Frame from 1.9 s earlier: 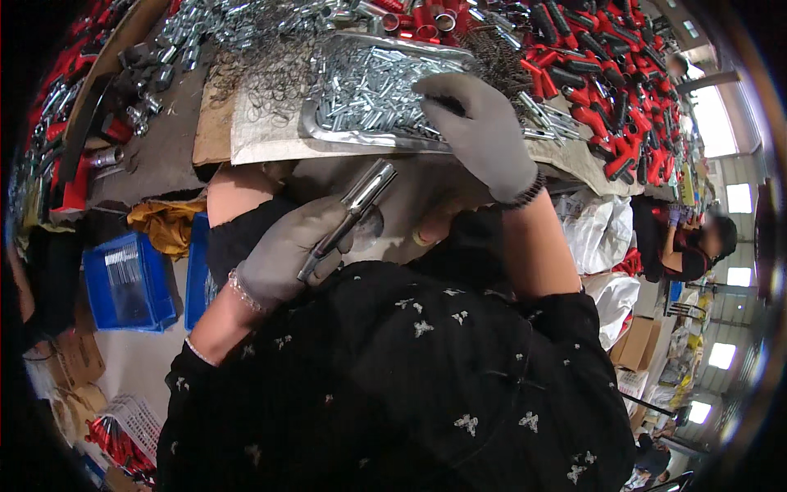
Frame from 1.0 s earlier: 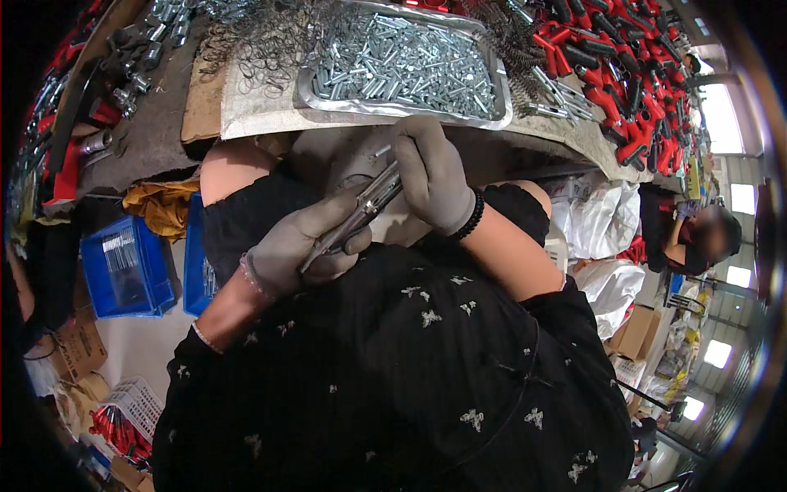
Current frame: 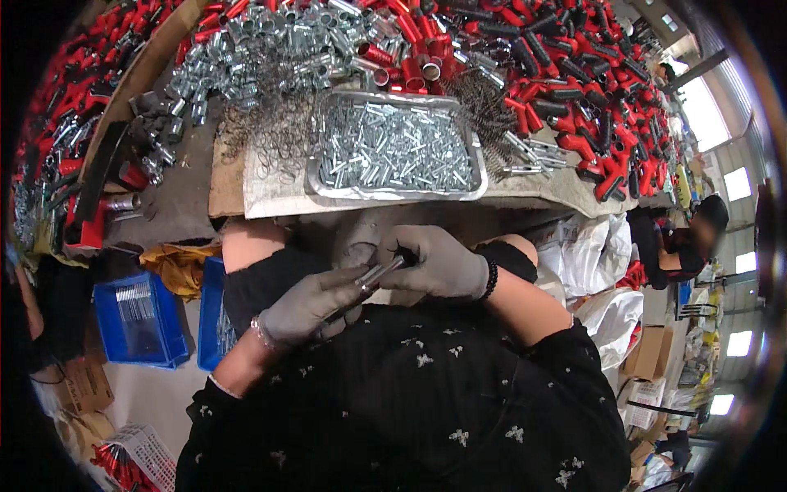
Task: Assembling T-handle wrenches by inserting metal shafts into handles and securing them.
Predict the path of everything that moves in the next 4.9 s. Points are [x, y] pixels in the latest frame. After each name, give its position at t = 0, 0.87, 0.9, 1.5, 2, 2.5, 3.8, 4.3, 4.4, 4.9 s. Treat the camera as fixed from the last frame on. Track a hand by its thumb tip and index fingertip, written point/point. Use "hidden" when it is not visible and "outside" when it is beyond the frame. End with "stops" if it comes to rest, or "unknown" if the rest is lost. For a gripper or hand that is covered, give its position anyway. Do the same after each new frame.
dark steel barrel shaft assembly: [365, 283] [325, 245] [325, 243] [380, 260] [364, 256] hidden hidden [338, 302] [340, 313] [350, 307]
red metal sleeve: [413, 74] [371, 32] [372, 43] [408, 246] [391, 238] [437, 259] [395, 253] [375, 297] [377, 312] [386, 299]
red and black pistol-grip handle: hidden hidden hidden hidden hidden hidden [574, 203] [452, 290] [445, 286] [457, 291]
left hand: [359, 289]/[375, 282] [323, 263]/[324, 251] [321, 264]/[322, 251] [413, 275]/[406, 248] [395, 254]/[379, 247] [438, 283]/[427, 258] [392, 274]/[387, 247] [373, 320]/[368, 291] [371, 327]/[372, 310] [380, 321]/[372, 293]
right hand: [387, 286]/[387, 262] [374, 51]/[377, 34] [372, 49]/[374, 32] [429, 217]/[433, 195] [495, 173]/[507, 171] [484, 257]/[482, 241] [582, 195]/[567, 180] [458, 294]/[439, 269] [450, 293]/[428, 285] [444, 304]/[432, 289]

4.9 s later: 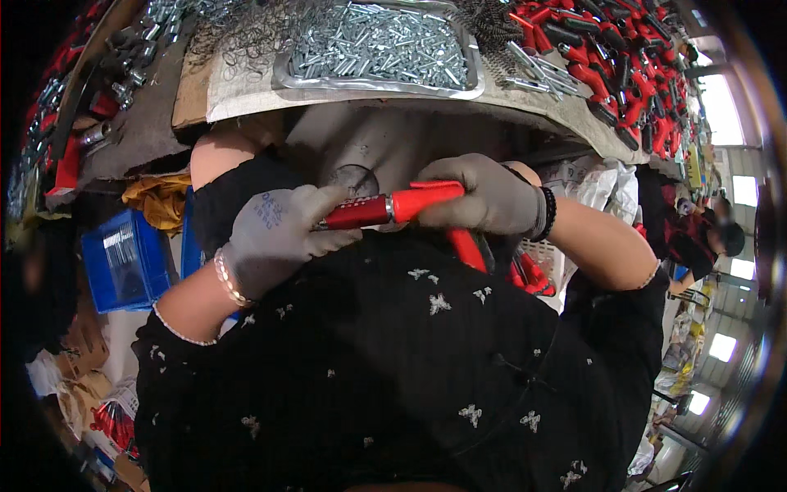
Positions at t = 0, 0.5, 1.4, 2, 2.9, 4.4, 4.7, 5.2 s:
dark steel barrel shaft assembly: [317, 223] [327, 213] [297, 246] [314, 186] [220, 184] [304, 219] [283, 201] [286, 222]
red metal sleeve: [358, 213] [364, 201] [361, 234] [347, 179] [155, 194] [248, 233] [222, 232] [213, 236]
red and black pistol-grip handle: [443, 207] [449, 165] [430, 177] [415, 172] [114, 211] [219, 257] [199, 255] [174, 256]
grooved silver muzzle sleeve: hidden hidden hidden hidden hidden [341, 176] [357, 171] [344, 221]
left hand: [351, 239]/[345, 207] [360, 225]/[351, 188] [348, 244]/[352, 267] [332, 208]/[342, 150] [191, 186]/[217, 177] [255, 200]/[301, 191] [226, 203]/[265, 186] [248, 216]/[281, 195]
right hand: [426, 219]/[413, 203] [456, 190]/[471, 124] [449, 212]/[412, 199] [417, 195]/[405, 190] outside [353, 237]/[324, 181] [387, 165]/[343, 130] [354, 230]/[342, 199]

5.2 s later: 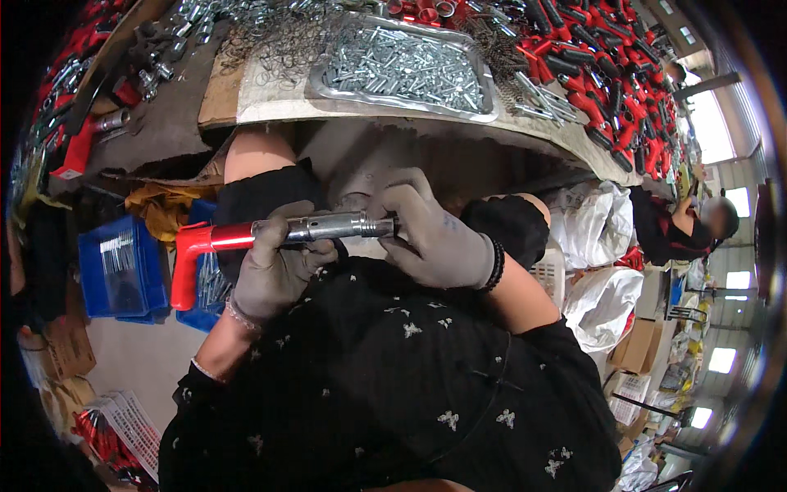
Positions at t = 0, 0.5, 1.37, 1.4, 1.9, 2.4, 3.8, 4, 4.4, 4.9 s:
dark steel barrel shaft assembly: [310, 229] [313, 229] [317, 231] [317, 231] [362, 201] [372, 206] hidden hidden hidden [459, 234]
red metal sleeve: [232, 236] [236, 238] [242, 233] [241, 232] [395, 198] [397, 198] hidden hidden hidden [485, 249]
red and black pistol-grip handle: [188, 252] [190, 254] [185, 250] [184, 247] [451, 197] [430, 190] hidden hidden hidden [527, 272]
grooved silver muzzle sleeve: [375, 226] [381, 224] [379, 228] [380, 229] [364, 218] [354, 211] hidden hidden hidden hidden
left hand: [273, 218]/[306, 203] [279, 223]/[311, 206] [291, 222]/[315, 208] [293, 222]/[315, 208] [367, 219]/[366, 179] [340, 167]/[329, 159] [369, 212]/[369, 200] [353, 216]/[357, 205] [358, 222]/[350, 219] [431, 247]/[461, 213]
right hand: [383, 237]/[376, 203] [395, 250]/[388, 210] [388, 231]/[384, 212] [388, 233]/[384, 220] [452, 195]/[436, 185] [422, 190]/[422, 190] [364, 215]/[368, 209] [357, 208]/[357, 198] [362, 208]/[365, 207] [532, 309]/[541, 281]

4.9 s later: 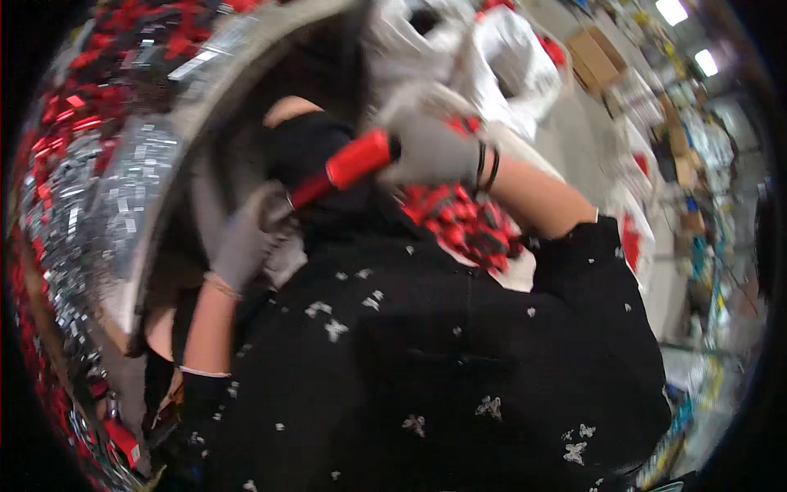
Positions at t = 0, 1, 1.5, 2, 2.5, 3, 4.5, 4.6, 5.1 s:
thin steel piston rod: hidden hidden hidden hidden [216, 33] [152, 206] [119, 345] stops
silver steel tube: hidden hidden hidden hidden hidden [167, 292] [94, 342] stops
left hand: [291, 232]/[280, 186] [274, 274]/[249, 242] [253, 274]/[240, 250] [142, 304]/[138, 290] [96, 172]/[93, 166] [145, 296]/[154, 263] [89, 351]/[88, 322] [91, 353]/[88, 325] [87, 345]/[88, 315]
right hand: [393, 182]/[375, 152] [434, 222]/[432, 219] [384, 144]/[384, 140] [244, 53]/[237, 45] [228, 38]/[226, 26] [180, 189]/[147, 185] [110, 187]/[83, 188] [107, 187]/[87, 185] [63, 191]/[54, 173]

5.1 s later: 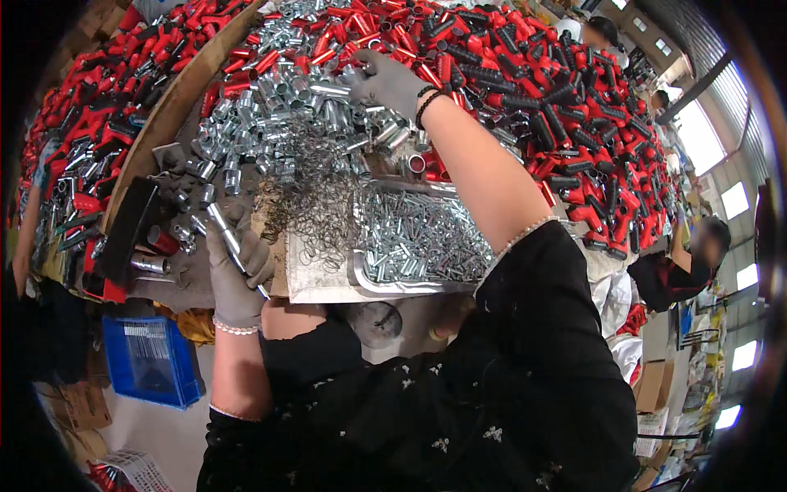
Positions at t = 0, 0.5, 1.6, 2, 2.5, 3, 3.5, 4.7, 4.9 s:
thin steel piston rod: [247, 273] [266, 273] hidden hidden [257, 265] [248, 267] stops
silver steel tube: [223, 228] [239, 225] [246, 198] [247, 198] [232, 219] stops
left hand: [208, 219]/[246, 207] [221, 227]/[256, 222] [228, 187]/[266, 186] [225, 187]/[259, 190] [217, 214]/[247, 209] [217, 211]/[251, 192] stops
right hand: [351, 90]/[356, 58] [397, 137]/[394, 134] [408, 113]/[405, 108] [405, 116]/[409, 112] [394, 134]/[396, 110] [406, 123]/[405, 121] [408, 132]/[402, 128] [409, 126]/[415, 119] [398, 124]/[393, 119]

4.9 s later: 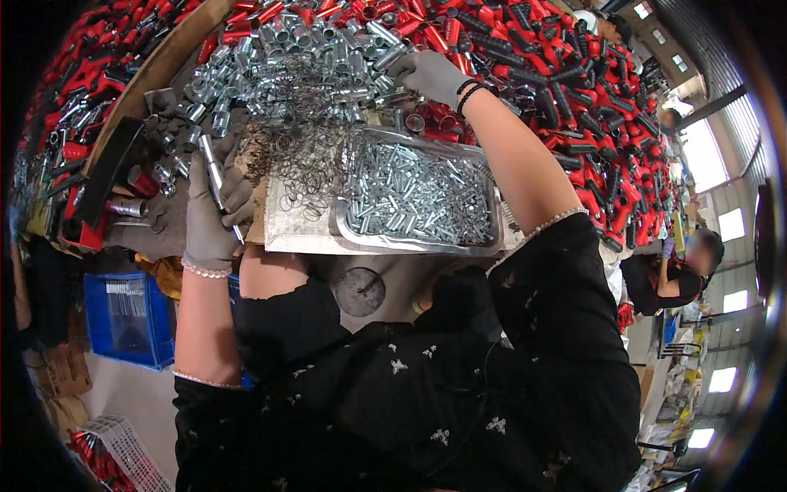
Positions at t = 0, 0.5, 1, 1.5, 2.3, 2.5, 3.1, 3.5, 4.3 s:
right hand: [400, 81]/[395, 77] [411, 95]/[413, 78] [407, 88]/[406, 82] [400, 103]/[400, 95] [402, 95]/[386, 70] [412, 88]/[386, 67] [398, 110]/[396, 89] [394, 56]/[394, 50] [370, 112]/[388, 89]

